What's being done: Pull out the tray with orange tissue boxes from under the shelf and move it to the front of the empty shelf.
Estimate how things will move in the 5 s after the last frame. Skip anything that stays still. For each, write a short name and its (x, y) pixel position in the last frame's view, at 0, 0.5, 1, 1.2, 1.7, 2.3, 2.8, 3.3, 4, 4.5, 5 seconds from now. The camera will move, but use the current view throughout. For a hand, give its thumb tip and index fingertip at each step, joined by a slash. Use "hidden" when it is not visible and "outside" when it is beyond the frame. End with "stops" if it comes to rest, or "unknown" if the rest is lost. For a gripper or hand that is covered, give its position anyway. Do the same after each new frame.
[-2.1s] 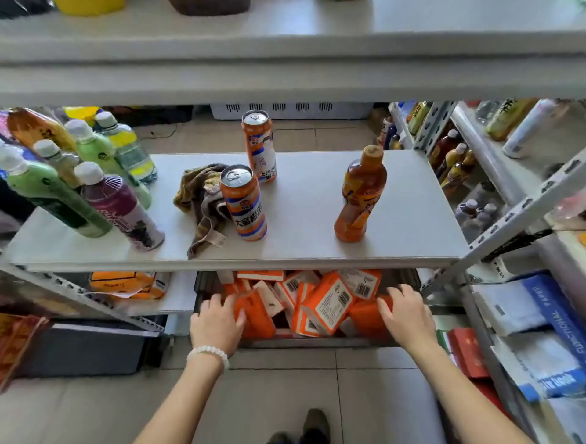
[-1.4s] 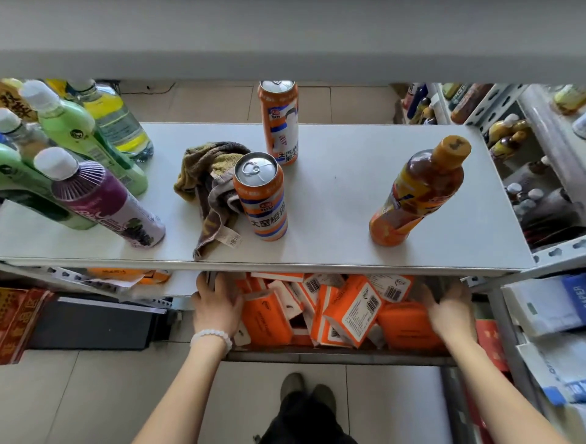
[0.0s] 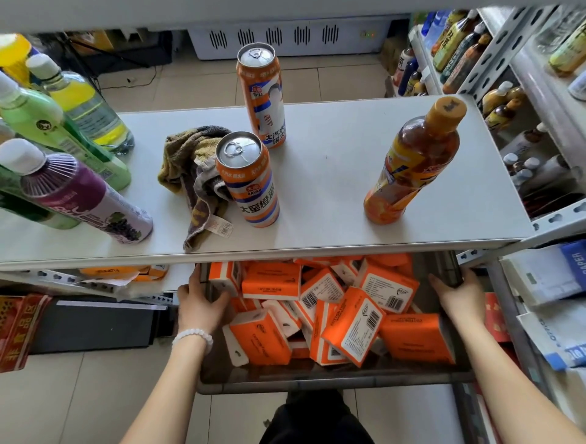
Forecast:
gray plastic tray: (331, 307) (326, 335) (317, 409) outside outside outside outside outside outside outside outside
left hand: (228, 288)/(199, 265) (219, 317)/(186, 297) (182, 442)/(141, 430) outside outside outside unknown
right hand: (429, 275)/(447, 274) (430, 317)/(452, 316) (431, 350)/(448, 341) (420, 373)/(434, 357) (308, 402)/(320, 376) outside outside outside outside outside outside

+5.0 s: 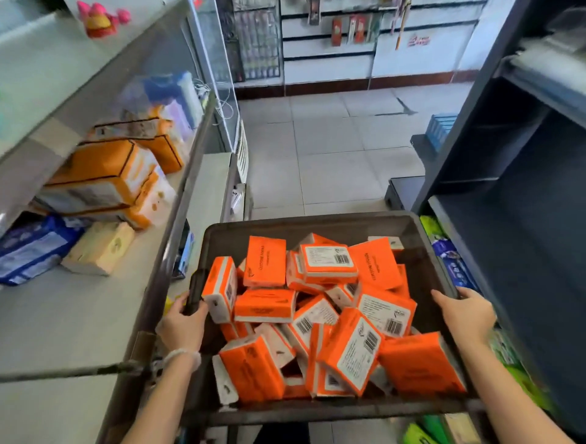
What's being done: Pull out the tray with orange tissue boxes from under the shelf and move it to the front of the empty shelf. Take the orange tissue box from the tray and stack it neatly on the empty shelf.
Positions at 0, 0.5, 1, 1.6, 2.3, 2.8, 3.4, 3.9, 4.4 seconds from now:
gray plastic tray: (320, 311) (315, 207) (333, 170) (371, 174) (380, 224) (382, 242) stops
left hand: (205, 298)/(189, 294) (239, 164)/(231, 161) (285, 123)/(280, 122) (357, 115)/(357, 113) (379, 174)/(379, 171) (381, 195)/(382, 191) (385, 186)/(387, 185) (396, 159)/(400, 159) (391, 182)/(395, 179)
right hand: (433, 288)/(454, 288) (396, 191)/(411, 198) (402, 160)/(412, 168) (417, 184)/(421, 198) (407, 248)/(407, 259) (404, 267)/(406, 279) (407, 226)/(414, 232) (406, 180)/(418, 187) (417, 195)/(430, 199)

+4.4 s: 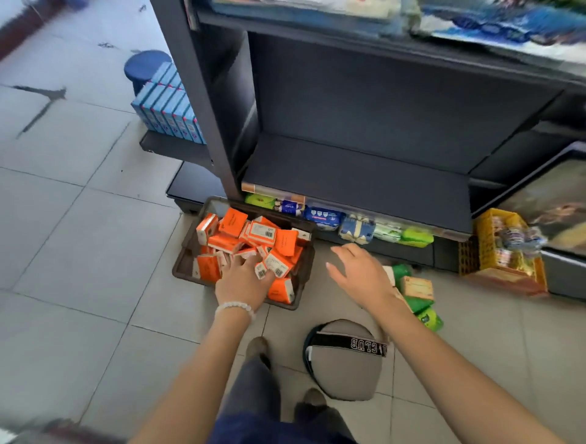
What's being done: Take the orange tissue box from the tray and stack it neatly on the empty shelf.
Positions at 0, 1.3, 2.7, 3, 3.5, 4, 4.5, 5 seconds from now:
orange tissue box: (286, 242) (286, 242) (284, 244) (286, 252) (286, 252) (297, 216) (326, 164) (324, 158)
orange tissue box: (275, 311) (275, 311) (243, 278) (243, 276) (243, 273) (259, 227) (283, 158) (288, 178)
left hand: (273, 269)/(260, 254) (254, 241)/(244, 237) (264, 256)/(253, 255) (264, 259)/(253, 255) (266, 261)/(256, 255) (278, 224)/(269, 216) (297, 166)/(290, 157) (299, 173)/(289, 160)
right hand: (327, 260)/(331, 242) (277, 224)/(275, 215) (281, 243)/(281, 230) (280, 250)/(285, 243) (280, 248)/(282, 238) (298, 208)/(302, 198) (330, 158)/(337, 148) (329, 154)/(336, 143)

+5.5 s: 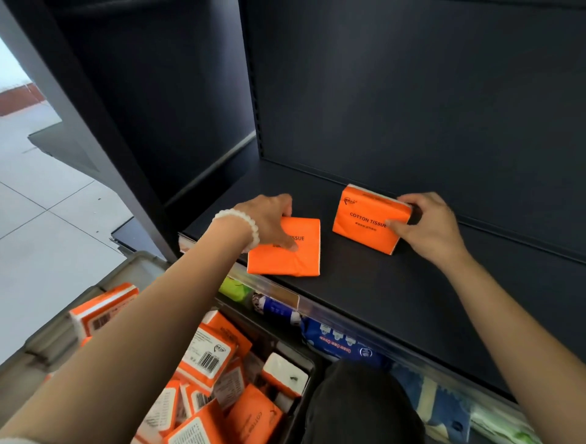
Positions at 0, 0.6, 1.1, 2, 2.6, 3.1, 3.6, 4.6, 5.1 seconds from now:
orange tissue box: (370, 219) (340, 174) (322, 168) stops
orange tissue box: (285, 246) (278, 166) (279, 156) (276, 151) stops
orange tissue box: (202, 348) (202, 348) (202, 348) (202, 348) (202, 348) (201, 346) (206, 340) (282, 250) (376, 227)
orange tissue box: outside outside outside outside outside outside outside (199, 301) (303, 215)
left hand: (295, 247)/(288, 218) (276, 161)/(287, 143) (276, 149)/(286, 132) (235, 248)/(234, 223) (129, 426)/(126, 396) (133, 425)/(119, 401) outside/(119, 418) (195, 305)/(191, 270) (308, 216)/(304, 185)
right hand: (389, 220)/(398, 195) (350, 175)/(356, 153) (332, 165)/(340, 150) (288, 242)/(290, 212) (185, 371)/(193, 332) (180, 386)/(193, 341) (185, 382)/(194, 331) (288, 264)/(279, 230) (385, 227)/(379, 197)

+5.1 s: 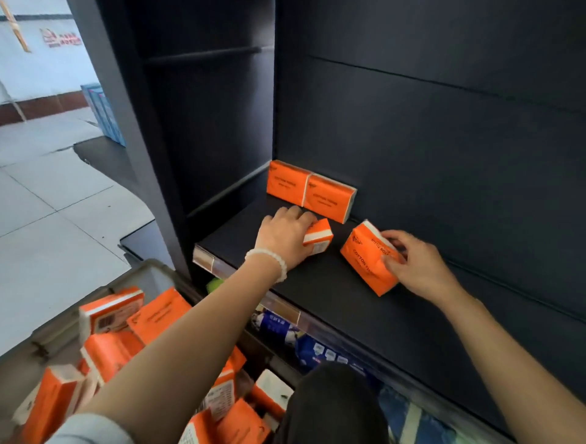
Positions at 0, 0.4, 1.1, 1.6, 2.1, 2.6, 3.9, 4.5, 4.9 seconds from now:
orange tissue box: (373, 257) (375, 263) (375, 264) (375, 263) (374, 264) (373, 261) (320, 207) stops
orange tissue box: (309, 240) (301, 254) (293, 252) (302, 254) (308, 251) (303, 249) (284, 193) (279, 189) (279, 189)
left hand: (315, 241)/(314, 214) (320, 227)/(318, 207) (308, 236)/(300, 213) (324, 228)/(305, 215) (323, 216)/(303, 227) (310, 250)/(313, 225) (283, 184)/(288, 170) (276, 203)/(276, 184) (200, 301)/(200, 275)
right hand: (381, 257)/(377, 231) (383, 256)/(379, 235) (377, 266)/(380, 235) (376, 262)/(380, 235) (375, 262)/(381, 233) (377, 260)/(379, 233) (323, 207)/(326, 191) (310, 209)/(315, 194) (259, 291)/(265, 266)

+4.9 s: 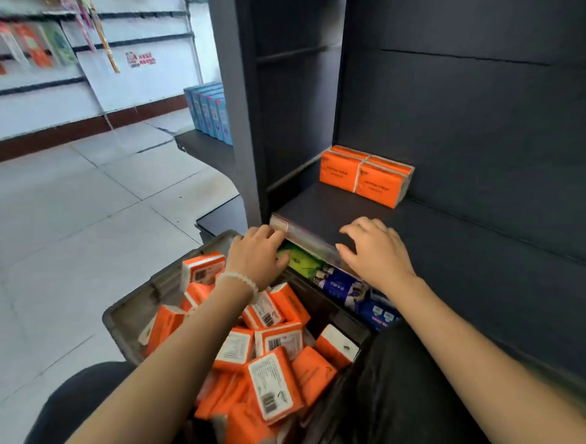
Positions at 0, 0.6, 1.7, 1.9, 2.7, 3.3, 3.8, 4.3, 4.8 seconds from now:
orange tissue box: (233, 349) (233, 349) (240, 353) (236, 346) (353, 217) (387, 228) (390, 233) (392, 234) (398, 237)
orange tissue box: (279, 341) (279, 341) (275, 344) (274, 341) (427, 225) (461, 255) (464, 253) (459, 254) (457, 261)
left hand: (289, 248)/(285, 230) (213, 358)/(205, 341) (225, 340)/(213, 331) (226, 337)/(222, 323) (350, 214)/(337, 207) (389, 218)/(382, 210) (411, 217)/(404, 211) (426, 224)/(413, 217) (432, 216)/(414, 216)
right hand: (337, 240)/(339, 223) (277, 336)/(282, 320) (263, 347)/(268, 324) (266, 341)/(270, 314) (422, 215)/(434, 191) (457, 241)/(469, 223) (474, 236)/(479, 226) (462, 236)/(463, 227) (457, 229)/(460, 228)

